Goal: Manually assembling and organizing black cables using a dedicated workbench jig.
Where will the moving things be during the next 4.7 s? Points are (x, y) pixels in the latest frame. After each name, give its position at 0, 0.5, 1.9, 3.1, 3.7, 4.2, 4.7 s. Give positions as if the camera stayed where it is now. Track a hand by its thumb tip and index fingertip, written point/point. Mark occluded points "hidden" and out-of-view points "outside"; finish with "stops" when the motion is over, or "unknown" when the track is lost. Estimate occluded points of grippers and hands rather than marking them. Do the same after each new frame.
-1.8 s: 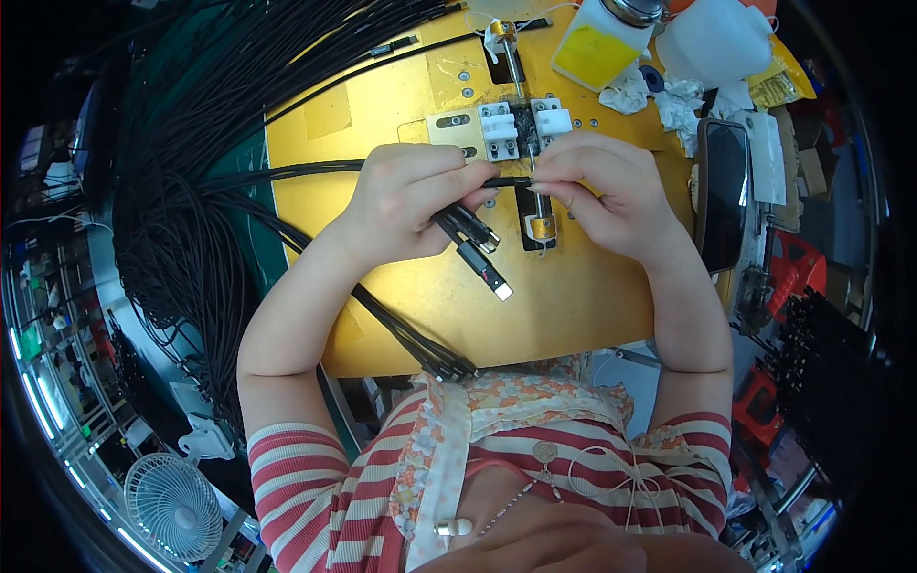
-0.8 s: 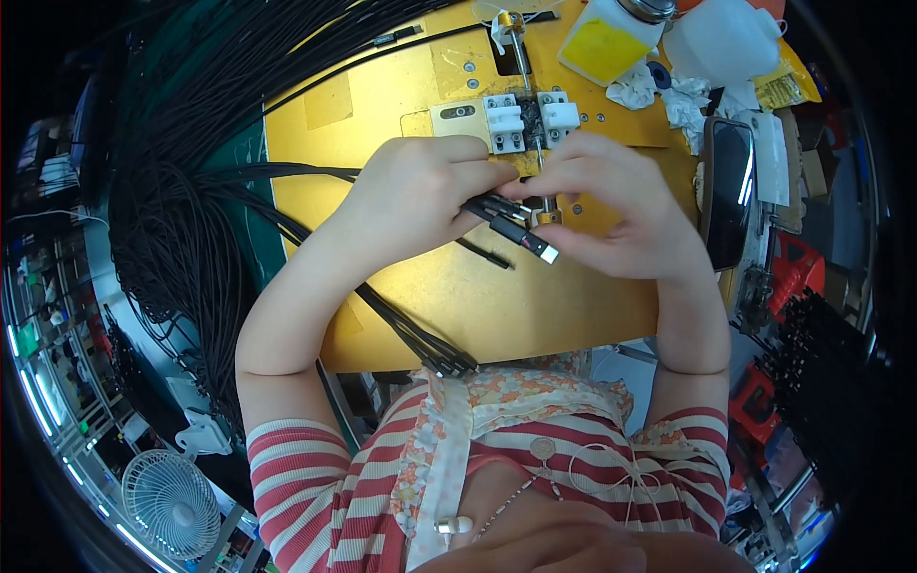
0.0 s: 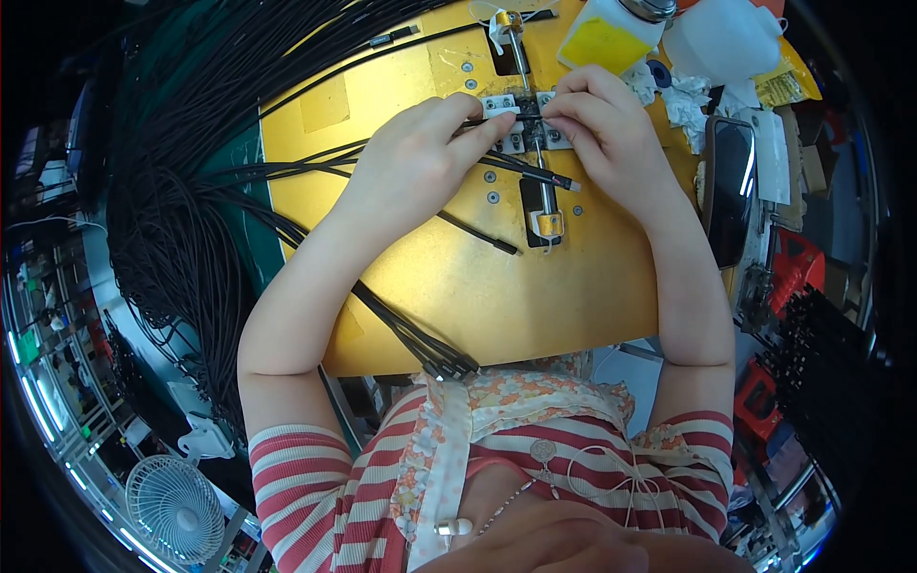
bunch of black cables: (494, 158) (491, 160) (502, 196) (485, 148) (471, 141) (464, 184) (464, 191)
left hand: (472, 148)/(503, 120) (473, 161)/(505, 124) (475, 197)/(501, 168) (467, 153)/(506, 119) (465, 157)/(495, 122) (459, 141)/(509, 115) (460, 145)/(510, 116)
right hand: (557, 119)/(557, 116) (554, 148)/(549, 132) (552, 189)/(552, 180) (558, 171)/(555, 160) (572, 143)/(573, 128) (548, 121)/(550, 112) (557, 133)/(556, 122)

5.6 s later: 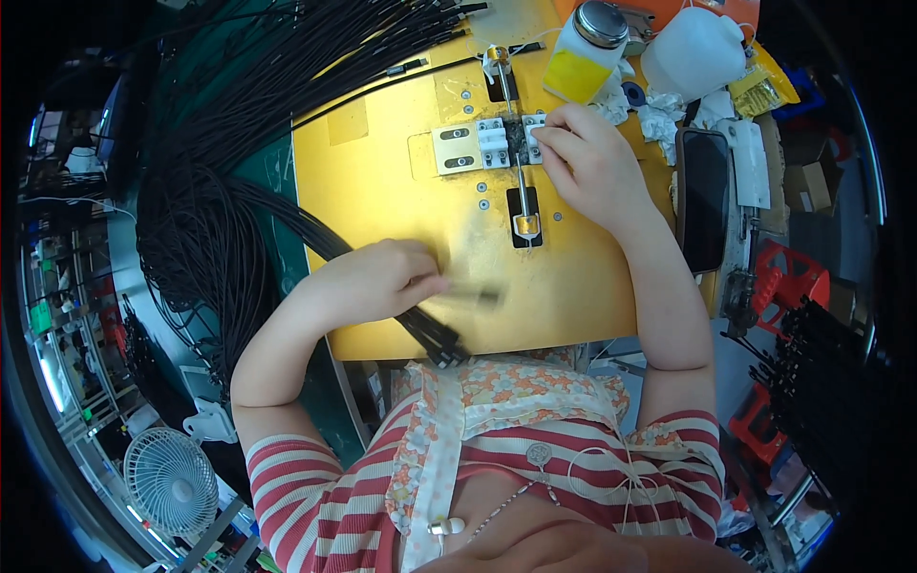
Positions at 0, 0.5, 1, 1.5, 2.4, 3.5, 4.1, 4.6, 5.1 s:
black USB cable: (464, 60) (427, 65) (474, 182) (498, 137) (494, 137) (454, 248) stops
bunch of black cables: hidden hidden hidden hidden hidden (380, 98) (480, 202) (486, 185) (491, 175)
left hand: (441, 272)/(423, 267) (377, 89)/(370, 80) (467, 178)/(496, 155) (463, 163)/(492, 135) (455, 166)/(494, 138) (356, 117)/(350, 95) (444, 184)/(481, 150) (456, 177)/(490, 150) (446, 168)/(493, 140)
right hand: (545, 147)/(545, 141) (541, 149)/(539, 140) (530, 186)/(524, 162) (535, 145)/(536, 134) (540, 152)/(535, 140) (540, 154)/(540, 145) (510, 216)/(512, 209) (535, 171)/(530, 157) (534, 144)/(537, 133)

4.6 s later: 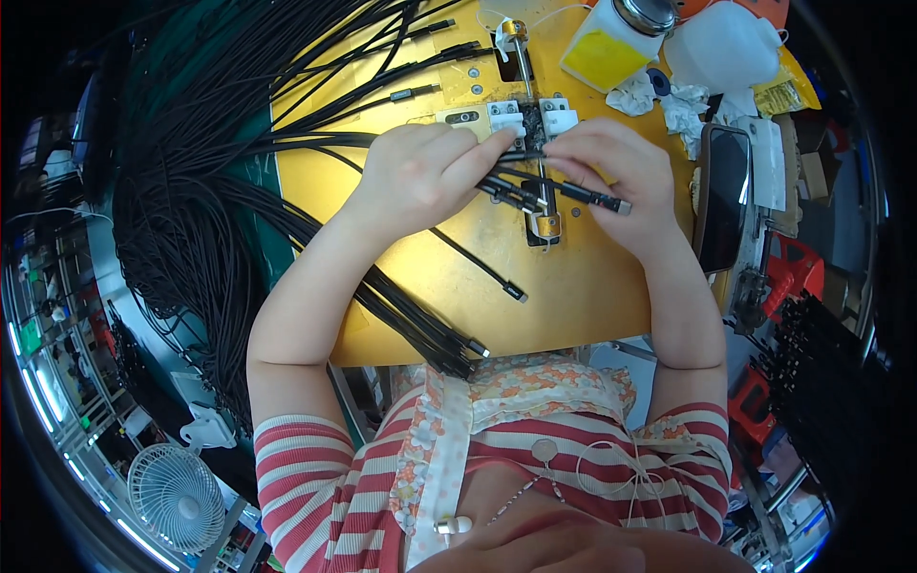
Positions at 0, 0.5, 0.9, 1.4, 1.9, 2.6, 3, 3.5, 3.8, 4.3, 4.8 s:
bunch of black cables: (502, 178) (503, 164) (503, 164) (499, 160) (492, 181) (486, 169) (483, 172) (490, 163) (481, 159) (480, 184) (475, 174)
left hand: (465, 167)/(505, 138) (451, 155)/(506, 125) (452, 158)/(511, 126) (465, 157)/(509, 126) (457, 190)/(502, 150) (462, 152)/(508, 123) (470, 169)/(509, 125) (469, 168)/(507, 126) (462, 164)/(493, 128) (479, 185)/(504, 158) (462, 154)/(520, 125)
right hand: (557, 164)/(554, 149) (552, 131)/(555, 119) (574, 158)/(572, 148) (564, 159)/(557, 144) (563, 171)/(566, 160) (555, 126)/(556, 121) (556, 161)/(551, 140) (560, 160)/(558, 149) (559, 158)/(560, 144) (555, 168)/(553, 156) (555, 126)/(556, 118)

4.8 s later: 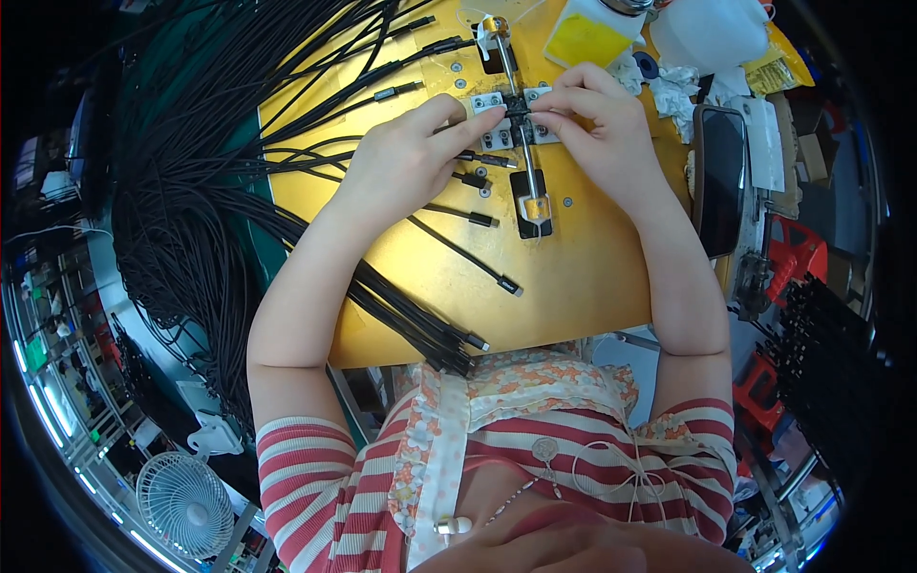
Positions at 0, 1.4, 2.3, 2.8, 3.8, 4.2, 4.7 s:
bunch of black cables: (461, 169) (443, 194) (440, 209) (440, 209) (431, 247) (414, 312) (414, 312)
bunch of black cables: hidden hidden hidden hidden (365, 78) (342, 61) (288, 98)
left hand: (448, 150)/(504, 117) (436, 190)/(459, 148) (461, 147)/(495, 116) (453, 146)/(497, 114) (429, 212)/(423, 205) (327, 94)/(315, 65) (268, 64)/(263, 34)
right hand: (541, 116)/(540, 108) (540, 164)/(542, 152) (541, 117)/(541, 111) (544, 124)/(546, 117) (550, 132)/(553, 125) stops

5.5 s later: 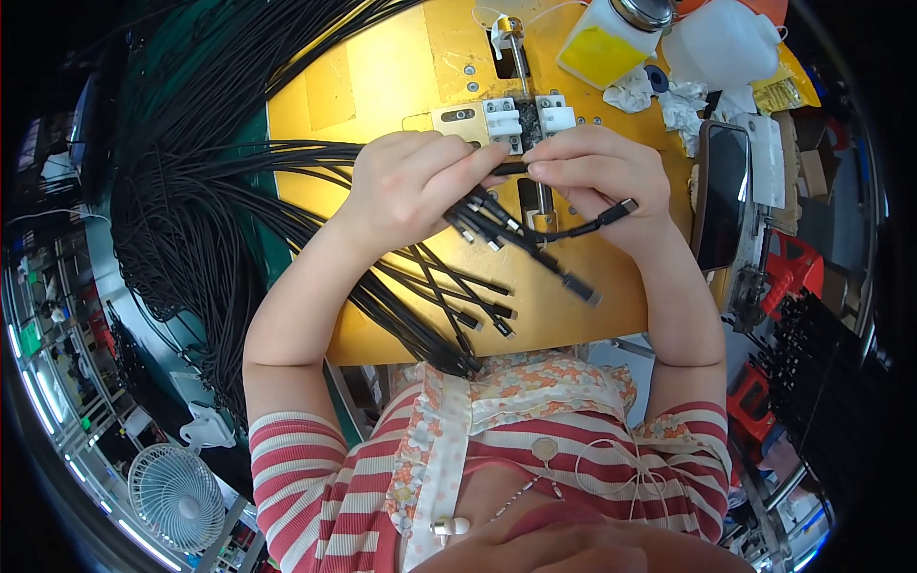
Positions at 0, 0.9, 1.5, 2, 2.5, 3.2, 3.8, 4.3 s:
bunch of black cables: (473, 212) (485, 178) (481, 180) (483, 178) (459, 225) (458, 200) (472, 184) (473, 178)
left hand: (486, 177)/(502, 147) (459, 153)/(509, 124) (450, 155)/(507, 121) (452, 156)/(502, 122) (414, 210)/(480, 166) (472, 178)/(498, 152) (458, 156)/(514, 126) (440, 158)/(506, 123)
right hand: (540, 184)/(533, 172) (556, 122)/(554, 117) (562, 143)/(554, 129) (603, 228)/(597, 204) (572, 201)/(562, 183) (542, 181)/(537, 157) (559, 129)/(559, 123) (553, 129)/(551, 124)

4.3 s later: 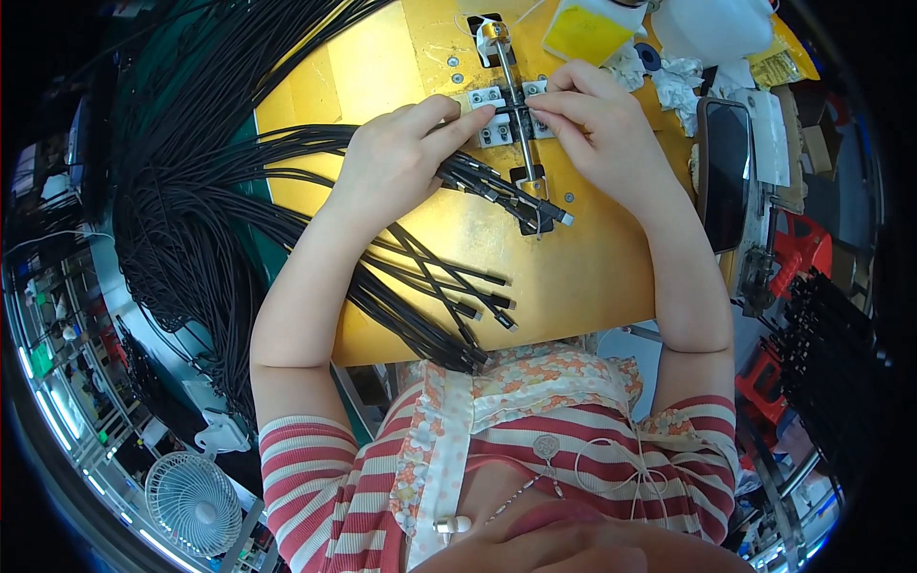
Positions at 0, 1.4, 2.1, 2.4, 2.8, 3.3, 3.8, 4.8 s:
bunch of black cables: (461, 172) (460, 209) (460, 175) (462, 171) (466, 171) (466, 170) (428, 201) (340, 230)
left hand: (429, 153)/(492, 113) (413, 202)/(473, 160) (421, 167)/(493, 112) (424, 149)/(493, 111) (431, 149)/(497, 112) (430, 150)/(494, 112) (400, 176)/(465, 139) (371, 247)/(364, 123)
right hand: (541, 116)/(540, 111) (532, 187)/(531, 174) (547, 132)/(542, 121) (538, 110)/(537, 104) (544, 111)/(544, 105) (551, 129)/(547, 119) (564, 118)/(562, 108) (393, 230)/(375, 208)

